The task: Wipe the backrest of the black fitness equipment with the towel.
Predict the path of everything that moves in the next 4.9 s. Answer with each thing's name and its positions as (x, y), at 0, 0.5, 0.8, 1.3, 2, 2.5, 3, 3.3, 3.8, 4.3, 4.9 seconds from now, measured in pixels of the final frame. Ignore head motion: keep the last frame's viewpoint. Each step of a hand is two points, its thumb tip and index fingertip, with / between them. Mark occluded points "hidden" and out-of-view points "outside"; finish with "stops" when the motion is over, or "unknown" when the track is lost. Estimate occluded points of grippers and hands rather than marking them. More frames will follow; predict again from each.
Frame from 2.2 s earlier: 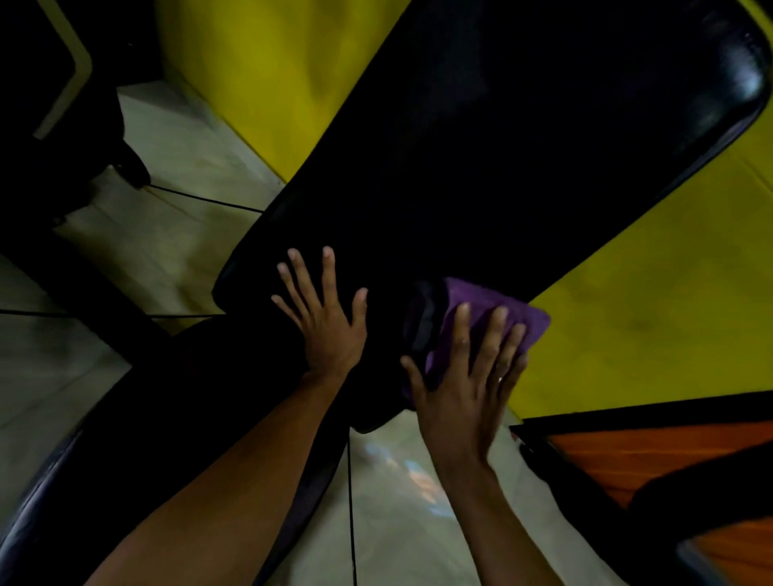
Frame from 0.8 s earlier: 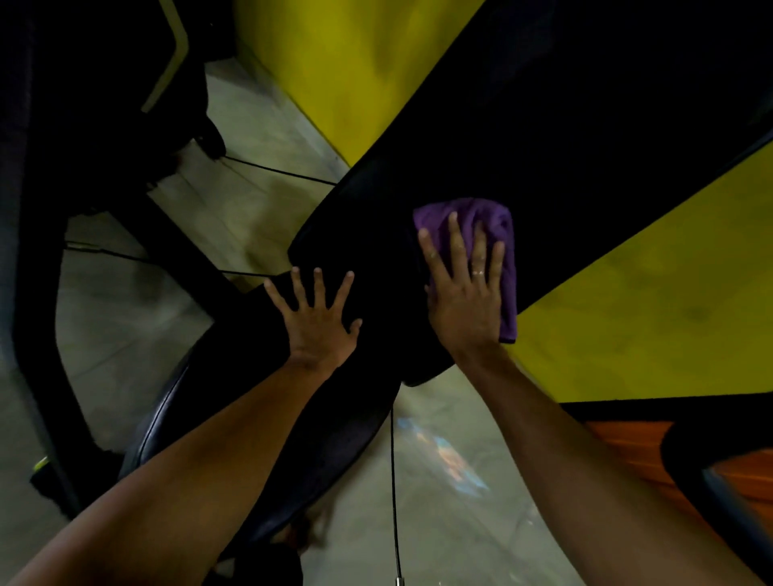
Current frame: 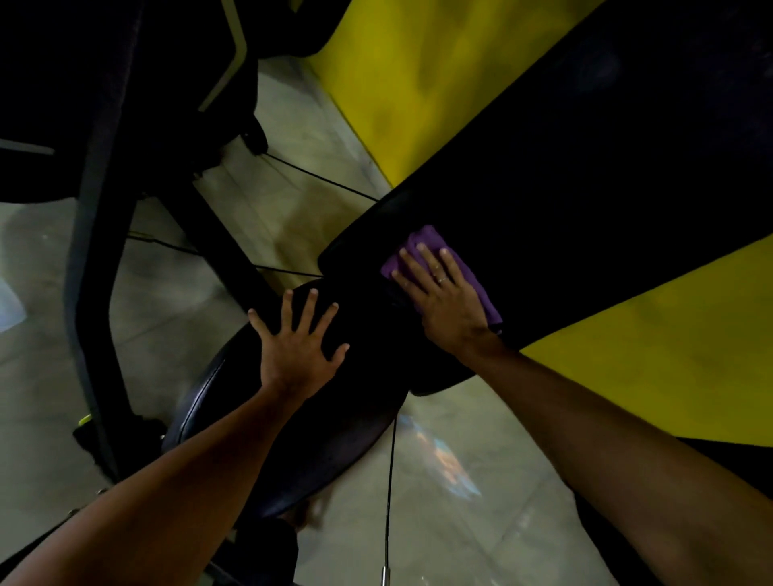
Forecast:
purple and black towel: (437, 278) (403, 271) (399, 231) (376, 259) (436, 307) (449, 360) (431, 370) (453, 348) (373, 389) (378, 356) (348, 300)
left hand: (346, 341)/(330, 302) (345, 341)/(330, 299) (345, 339)/(330, 298) (346, 338)/(332, 297) (344, 342)/(332, 301) (338, 372)/(326, 327) (337, 378)/(327, 332) (337, 378)/(327, 331) (315, 373)/(310, 332) (317, 341)/(309, 303) (312, 338)/(302, 303)
right hand: (419, 307)/(397, 262) (392, 304)/(364, 262) (379, 259)/(361, 209) (367, 287)/(344, 260) (424, 328)/(403, 298) (418, 383)/(423, 331) (397, 398)/(410, 347) (419, 368)/(432, 328) (343, 399)/(363, 365) (354, 356)/(376, 331) (319, 301)/(327, 273)

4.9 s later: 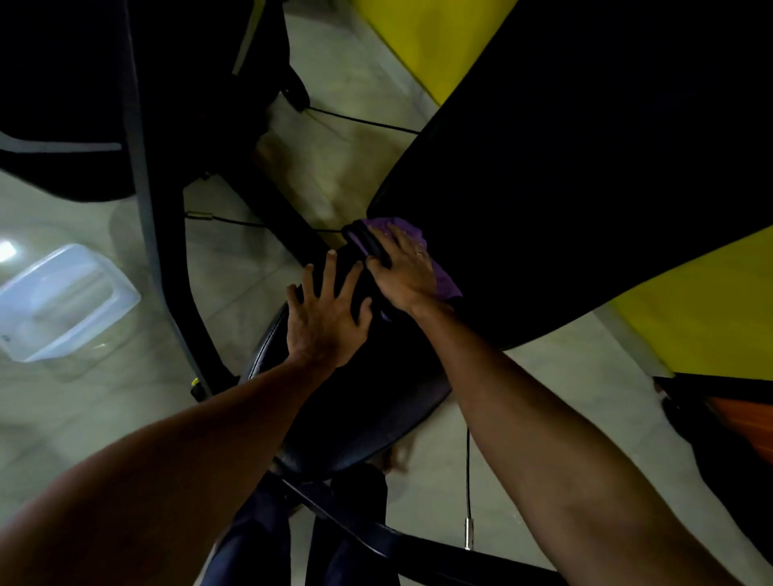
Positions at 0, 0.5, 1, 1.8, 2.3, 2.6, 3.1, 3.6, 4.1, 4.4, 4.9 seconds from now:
purple and black towel: (401, 256) (434, 299) (445, 323) (400, 336) (368, 309) (388, 293) (373, 284) (401, 302) (432, 337) (420, 364) (454, 364)
left hand: (365, 301)/(351, 265) (367, 303)/(354, 266) (368, 306)/(355, 268) (349, 343)/(334, 294) (329, 345)/(303, 301) (326, 335)/(293, 295) (325, 334)/(294, 295) (324, 334)/(293, 295) (335, 351)/(325, 302) (365, 362)/(374, 320) (361, 369)/(369, 324)
right hand: (369, 260)/(376, 228) (403, 297)/(421, 265) (410, 316)/(434, 287) (360, 330)/(385, 299) (330, 314)/(338, 277) (351, 298)/(366, 263) (342, 297)/(349, 262) (371, 308)/(386, 274) (404, 335)/(427, 309) (378, 373)/(410, 338) (412, 359)/(458, 352)

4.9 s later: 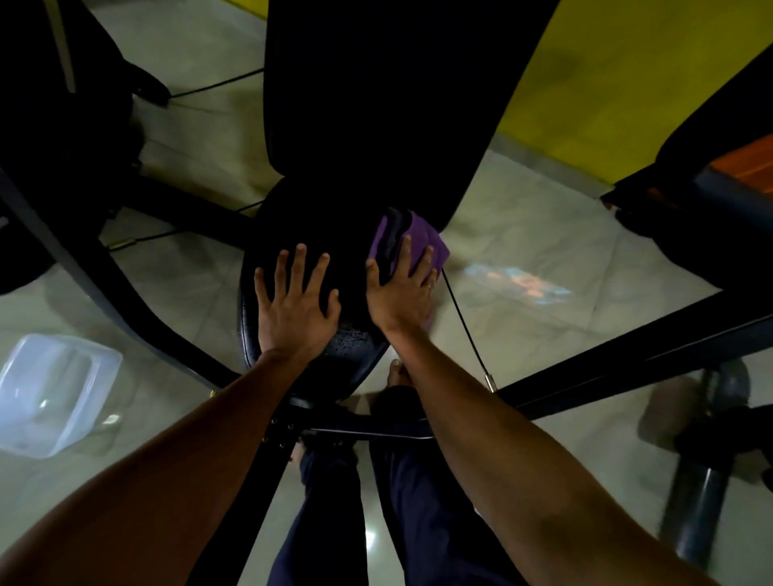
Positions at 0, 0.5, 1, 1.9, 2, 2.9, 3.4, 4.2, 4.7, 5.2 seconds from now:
purple and black towel: (407, 251) (409, 260) (403, 278) (347, 343) (355, 329) (327, 298) (297, 267) (249, 273) (255, 268) (306, 293)
left hand: (330, 292)/(317, 253) (330, 292)/(318, 254) (324, 298)/(314, 262) (272, 323)/(255, 293) (273, 321)/(255, 293) (251, 337)/(236, 312) (251, 339)/(234, 314) (244, 347)/(234, 336) (241, 347)/(233, 330) (241, 347)/(233, 326)
right hand: (369, 264)/(407, 241) (381, 277)/(412, 253) (374, 288)/(402, 264) (324, 369)/(339, 327) (331, 354)/(345, 313) (284, 318)/(291, 276) (269, 292)/(260, 254) (224, 306)/(233, 292) (237, 305)/(236, 286) (303, 331)/(284, 287)

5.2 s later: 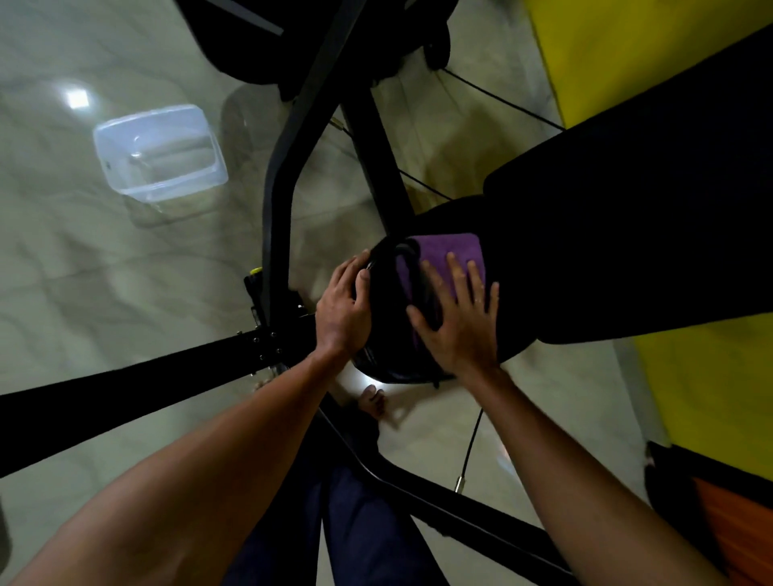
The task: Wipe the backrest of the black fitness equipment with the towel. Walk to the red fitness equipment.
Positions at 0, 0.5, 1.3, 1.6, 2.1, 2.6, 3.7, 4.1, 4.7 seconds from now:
purple and black towel: (441, 284) (422, 318) (435, 327) (400, 328) (375, 253) (355, 252) outside outside hidden
left hand: (363, 270)/(367, 250) (359, 275)/(363, 252) (349, 288)/(355, 265) (337, 285)/(346, 267) (305, 281)/(313, 268) (268, 284)/(271, 265) outside unknown
right hand: (411, 306)/(429, 264) (405, 340)/(426, 303) (386, 332)/(427, 309) (352, 355)/(384, 315) (321, 271)/(343, 245) (312, 262)/(324, 254) outside outside unknown

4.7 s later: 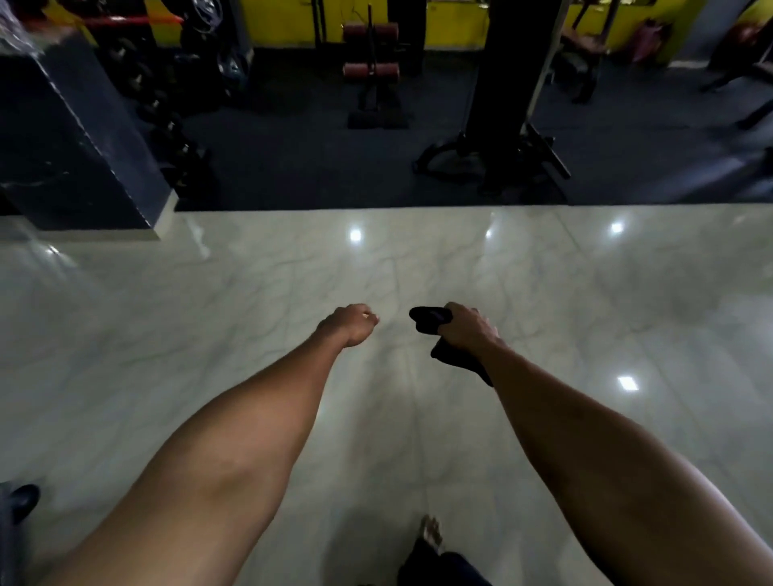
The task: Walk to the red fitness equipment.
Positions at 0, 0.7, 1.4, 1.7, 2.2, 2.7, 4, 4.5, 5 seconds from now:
purple and black towel: (444, 336) (429, 191) (400, 123) (392, 99) (379, 76) (375, 39) (351, 19) (357, 23) (353, 33)
left hand: (379, 314)/(372, 313) (386, 186)/(379, 191) (369, 107)/(365, 119) (366, 93)/(364, 106) (354, 64)/(350, 73) (355, 29)/(352, 38) (335, 17)/(334, 25) (345, 17)/(344, 25) (350, 28)/(349, 36)
right hand: (444, 324)/(442, 316) (422, 183)/(427, 182) (399, 114)/(400, 114) (389, 91)/(391, 92) (375, 68)/(378, 70) (373, 34)/(375, 35) (350, 14)/(353, 16) (356, 19)/(360, 22) (352, 30)/(356, 35)

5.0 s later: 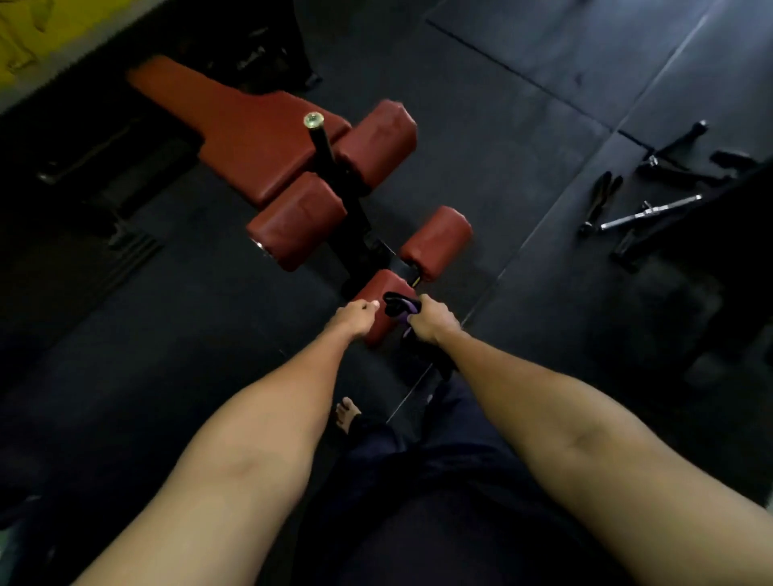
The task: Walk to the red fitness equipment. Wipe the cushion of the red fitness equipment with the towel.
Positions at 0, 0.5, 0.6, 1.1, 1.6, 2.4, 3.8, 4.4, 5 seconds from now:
purple and black towel: (411, 319) (389, 301) (389, 300) (388, 300) (392, 300) (376, 316) (392, 298) (391, 294) (385, 299)
left hand: (375, 302)/(369, 310) (372, 280)/(367, 289) (373, 279)/(369, 289) (382, 279)/(377, 287) (374, 277)/(375, 286) (362, 285)/(367, 302) (360, 278)/(369, 287) (356, 286)/(360, 298) (360, 291)/(359, 304)
right hand: (405, 318)/(417, 309) (390, 292)/(397, 294) (391, 293)/(395, 292) (366, 299)/(386, 288) (371, 295)/(396, 286) (354, 310)/(369, 296) (378, 293)/(406, 287) (376, 289)/(404, 280) (370, 301)/(385, 284)

